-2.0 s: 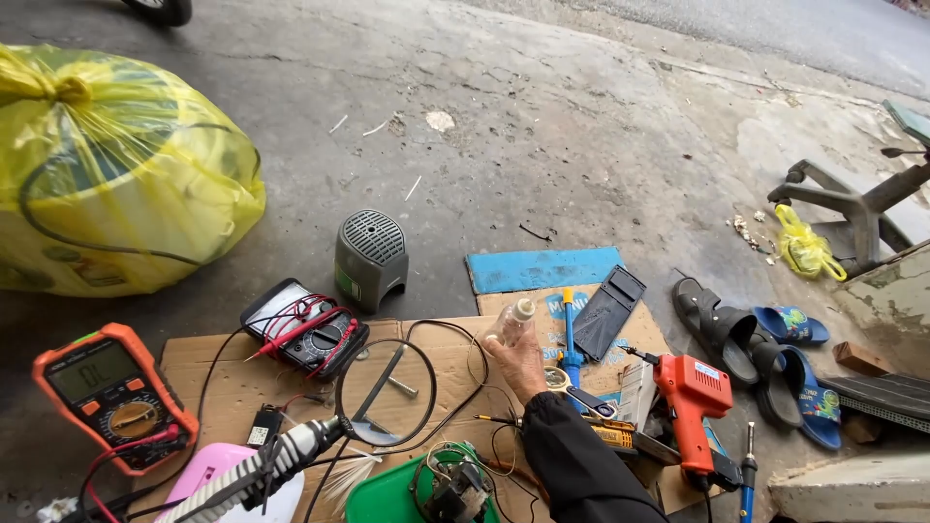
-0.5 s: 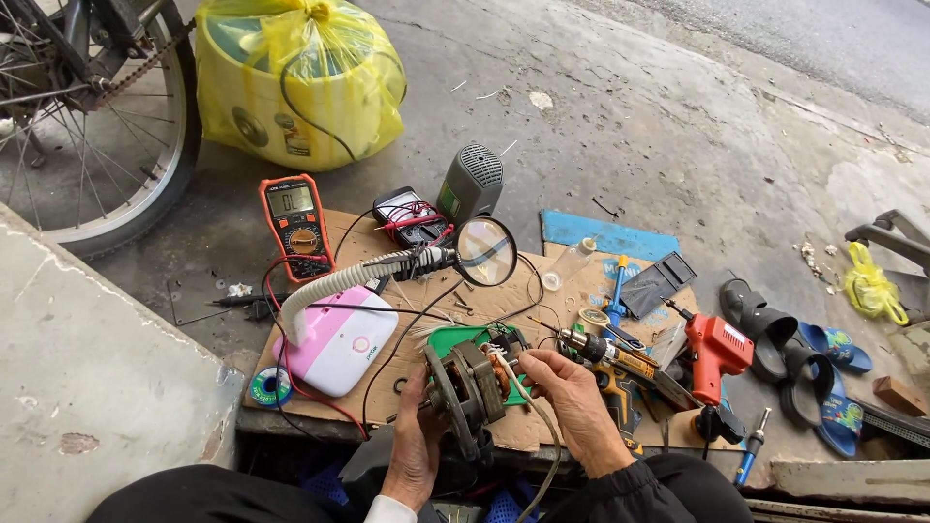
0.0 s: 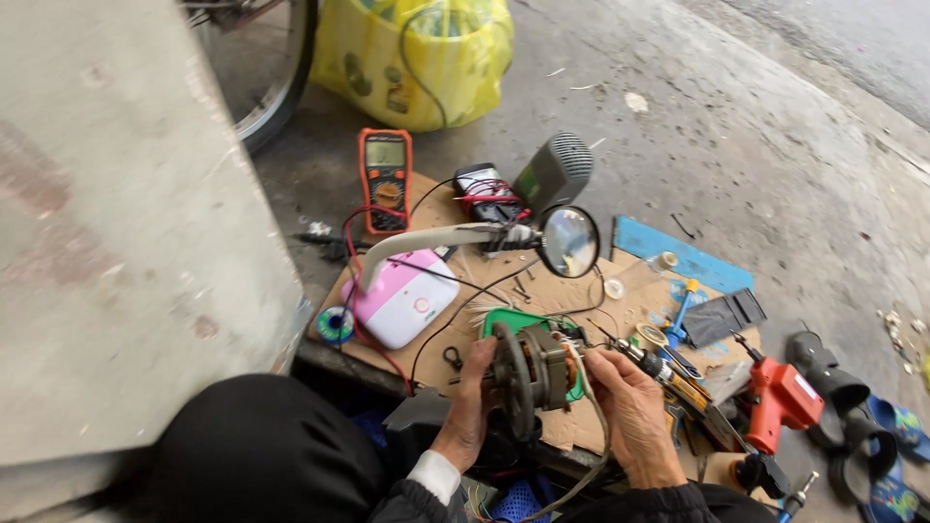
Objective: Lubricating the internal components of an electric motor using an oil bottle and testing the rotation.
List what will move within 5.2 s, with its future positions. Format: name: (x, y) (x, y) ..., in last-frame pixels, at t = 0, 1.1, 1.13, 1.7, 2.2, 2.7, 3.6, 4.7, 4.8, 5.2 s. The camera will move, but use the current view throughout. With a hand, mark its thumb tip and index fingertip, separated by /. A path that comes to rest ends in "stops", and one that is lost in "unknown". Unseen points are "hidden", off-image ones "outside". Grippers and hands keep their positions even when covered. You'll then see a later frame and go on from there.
electric fan motor with copper windings and cable: (532, 373) (529, 394) (525, 397) (546, 473) outside (572, 499) (606, 496) (616, 507) stops
left hand: (488, 342)/(515, 350) (484, 365)/(523, 346) (484, 364)/(537, 358) (494, 416)/(535, 393) (505, 443)/(545, 417) (513, 431)/(539, 403) (556, 441)/(569, 418) (535, 459)/(539, 466) (537, 461)/(541, 468) (532, 456)/(531, 470)
right hand: (592, 356)/(584, 353) (595, 388)/(588, 394) (594, 394)/(587, 399) (619, 492)/(609, 522) outside outside outside/(622, 448) outside/(634, 460) stops

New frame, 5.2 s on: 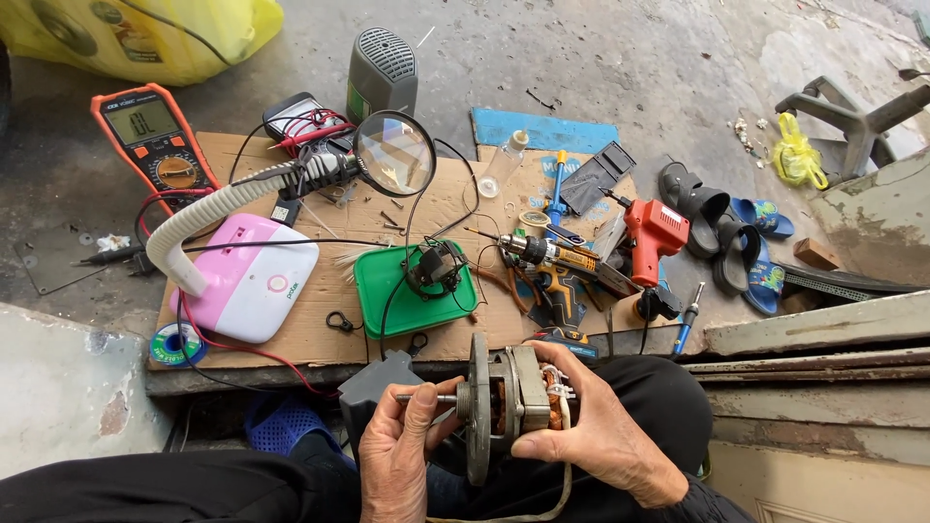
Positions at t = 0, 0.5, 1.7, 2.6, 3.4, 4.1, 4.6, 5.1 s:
clear plastic oil bottle: (503, 164) (503, 164) (503, 164) (503, 164) (503, 164) (507, 162) (545, 223) (605, 393)
electric fan motor with copper windings and cable: (514, 400) (515, 404) (489, 393) (345, 381) (311, 390) (317, 378) (322, 370) (341, 391)
left hand: (427, 388)/(434, 400) (423, 398)/(431, 404) (416, 390)/(398, 365) (297, 388)/(298, 353) (211, 419)/(203, 389) unknown
right hand: (511, 438)/(522, 347) (513, 443)/(523, 349) (483, 429)/(501, 339) (343, 465)/(390, 305) (453, 263)/(475, 245) (488, 164)/(513, 156) (524, 258)/(526, 231) (617, 418)/(589, 339)

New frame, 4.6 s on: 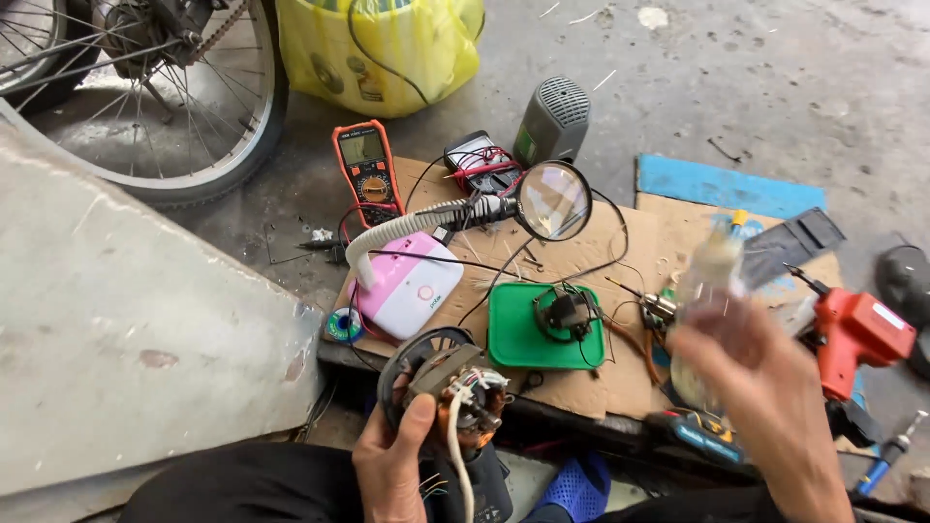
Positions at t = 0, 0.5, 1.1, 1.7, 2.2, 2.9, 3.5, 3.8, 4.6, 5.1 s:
clear plastic oil bottle: (708, 308) outside (739, 513) (739, 508) (739, 505) (739, 505) (724, 505) (711, 506) (697, 497) (712, 499)
electric fan motor with copper windings and cable: (450, 389) (464, 417) (465, 415) (460, 414) stops
left hand: (424, 399)/(412, 372) (454, 421)/(438, 390) (466, 425)/(452, 404) (464, 424)/(450, 407) (466, 423)/(451, 409) (463, 423)/(449, 405) (463, 424)/(450, 409) (464, 424)/(450, 409) (461, 425)/(447, 404) (457, 426)/(445, 401)
right hand: (674, 341)/(682, 310) outside/(738, 453) outside/(728, 436) outside/(731, 433) outside/(731, 433) outside/(731, 434) outside/(718, 431) outside/(703, 435) outside/(695, 429) outside/(713, 428)

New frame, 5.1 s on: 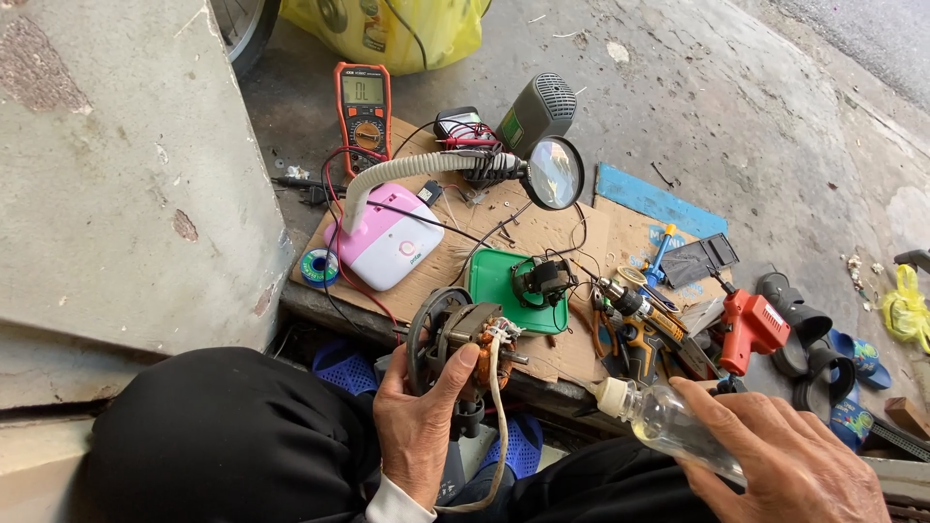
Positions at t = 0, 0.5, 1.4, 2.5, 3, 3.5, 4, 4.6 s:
clear plastic oil bottle: (673, 424) (683, 428) (770, 317) (596, 174) stops
electric fan motor with copper windings and cable: (465, 343) (465, 342) (457, 344) hidden (413, 343) (426, 352) (439, 358) (428, 361)
left hand: (470, 351)/(450, 333) (470, 350)/(448, 333) (449, 356)/(421, 333) unknown
right hand: (682, 462)/(675, 369) (693, 465)/(686, 373) (748, 328)/(756, 310) (598, 177)/(624, 178) (645, 257)/(620, 270) unknown

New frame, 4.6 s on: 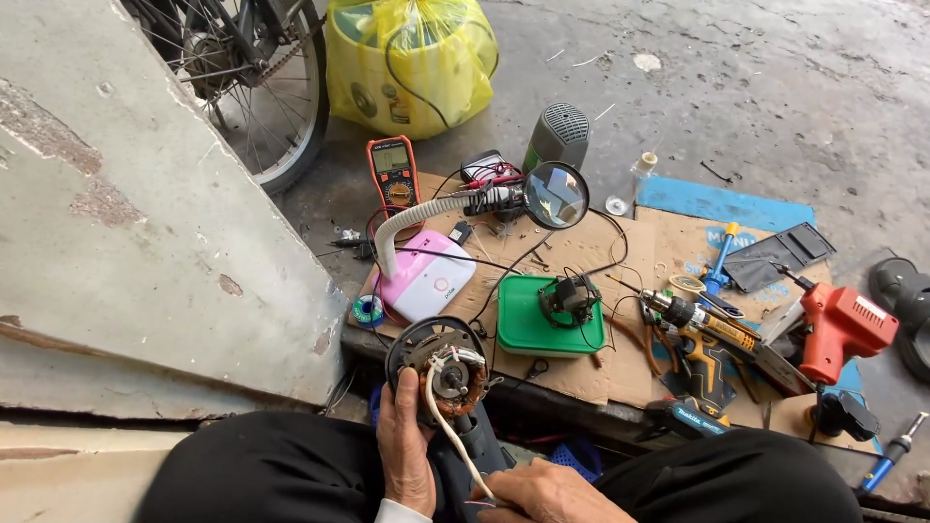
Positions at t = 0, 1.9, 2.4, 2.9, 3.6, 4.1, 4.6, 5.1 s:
metal motor end cover with black capacitor: (570, 299) (570, 299) (571, 291) (741, 286) (621, 381) (597, 406) (598, 417) (595, 421)
right hand: (474, 512)/(485, 513) (701, 276)/(679, 275) (553, 286)/(587, 286) (762, 262)/(748, 265) (633, 339)/(621, 350) (594, 361)/(600, 385) (605, 375)/(630, 406) (602, 378)/(622, 407)

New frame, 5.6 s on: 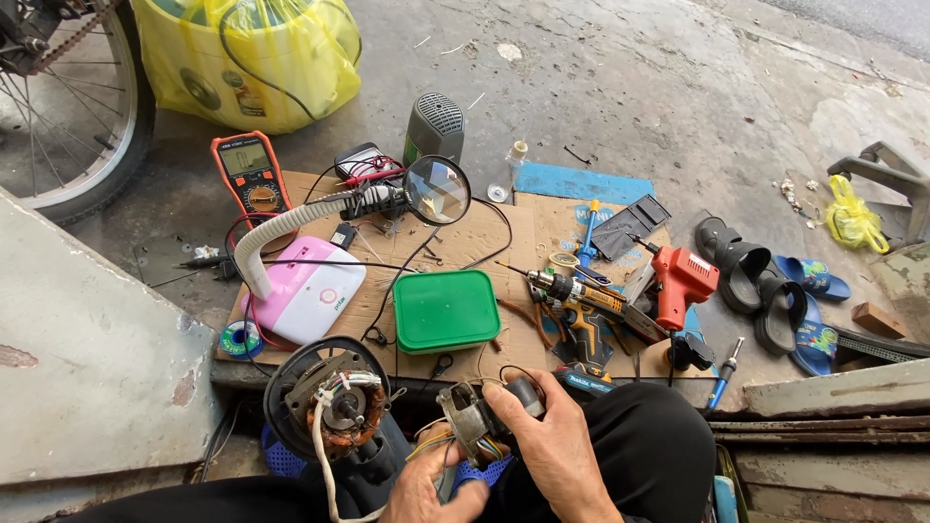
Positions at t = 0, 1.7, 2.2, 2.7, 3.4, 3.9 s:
metal motor end cover with black capacitor: (487, 414) (481, 432) (482, 431) (490, 454) (503, 449) (464, 470)
right hand: (491, 387)/(497, 384) (473, 413)/(514, 420) (469, 404)/(515, 420) (476, 426)/(519, 427) (499, 415)/(533, 427) (481, 458)/(494, 424)

